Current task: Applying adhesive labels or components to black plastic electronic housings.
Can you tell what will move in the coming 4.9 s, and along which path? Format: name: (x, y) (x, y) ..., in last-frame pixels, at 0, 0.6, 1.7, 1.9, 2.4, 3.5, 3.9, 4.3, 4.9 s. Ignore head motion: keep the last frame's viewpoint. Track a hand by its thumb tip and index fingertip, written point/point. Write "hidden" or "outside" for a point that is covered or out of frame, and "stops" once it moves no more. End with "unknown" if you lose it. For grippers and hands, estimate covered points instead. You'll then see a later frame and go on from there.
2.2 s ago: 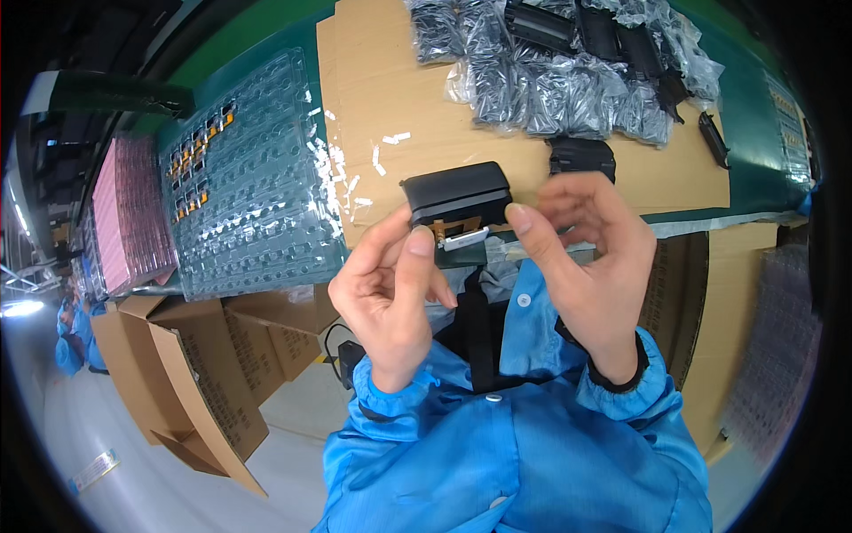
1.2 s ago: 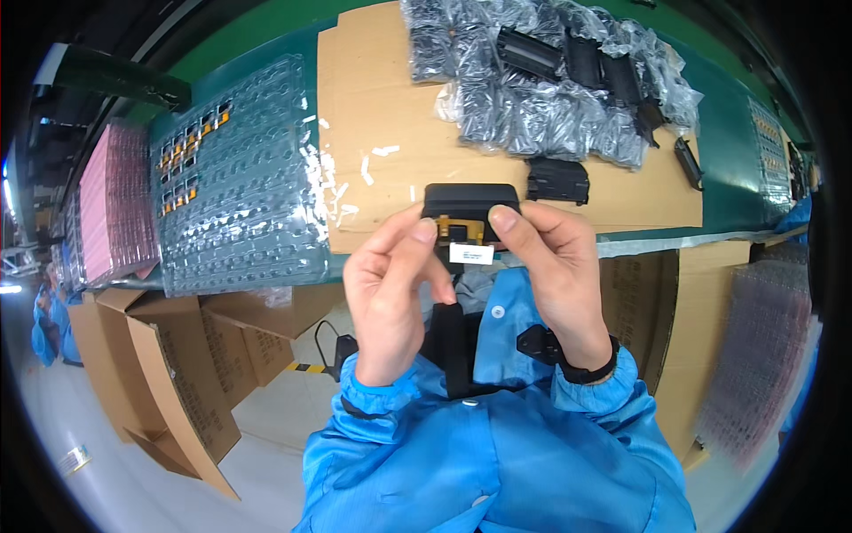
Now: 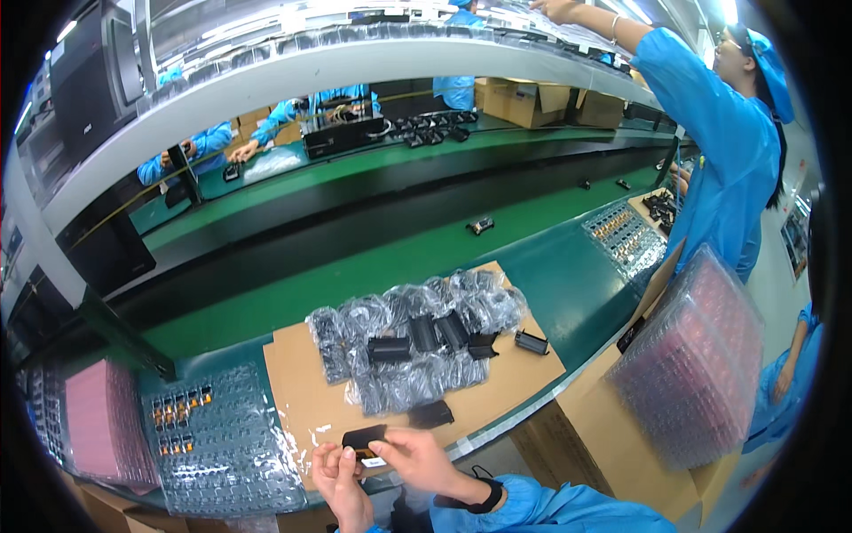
black plastic housing with orange flex cable and white label: (365, 441) (326, 448) (353, 448) (354, 449) (350, 447) (349, 450) (363, 454) (369, 462) (357, 455)
left hand: (345, 452)/(339, 441) (311, 464)/(298, 460) (360, 476)/(351, 474) (362, 472)/(353, 469) (350, 477)/(346, 470) (315, 474)/(304, 454) (334, 461)/(333, 449) (340, 467)/(340, 452) (354, 467)/(335, 453)
right hand: (373, 446)/(378, 450) (359, 459)/(360, 452) (371, 461)/(371, 467) (374, 462)/(374, 468) (371, 463)/(373, 467) (381, 463)/(384, 468) (392, 468)/(374, 459) (393, 477)/(386, 463) (382, 466)/(381, 456)

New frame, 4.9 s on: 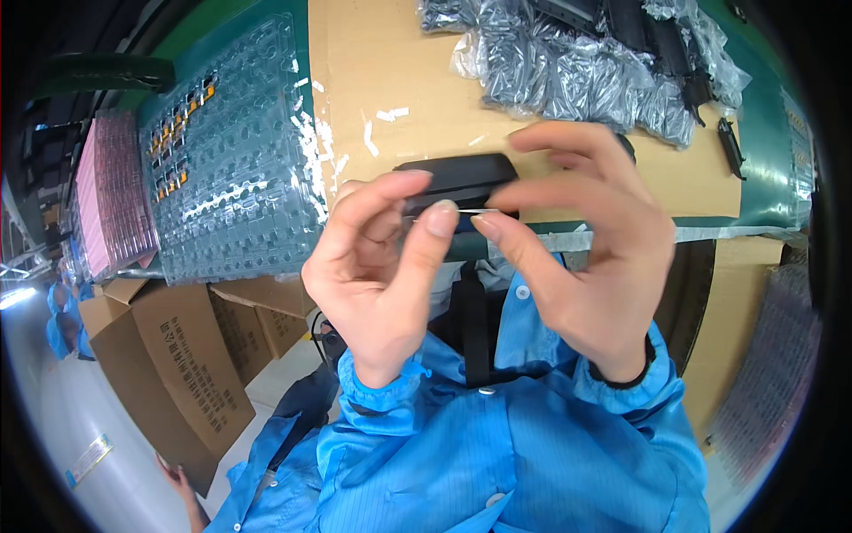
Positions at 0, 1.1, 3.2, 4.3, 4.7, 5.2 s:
black plastic housing with orange flex cable and white label: (457, 185) outside hidden outside stops
black plastic housing: (623, 148) (623, 148) (623, 148) (601, 168) (453, 149) (457, 157)
small display module with orange flex cable: (182, 173) (182, 173) (182, 173) (182, 173) (184, 170) (244, 247)
left hand: (444, 213)/(412, 169) (387, 205)/(368, 165) (298, 261)/(299, 237) (189, 163)/(190, 167) (191, 159)/(186, 167) (270, 245)/(250, 237)
right hand: (504, 227)/(512, 206) outside unknown

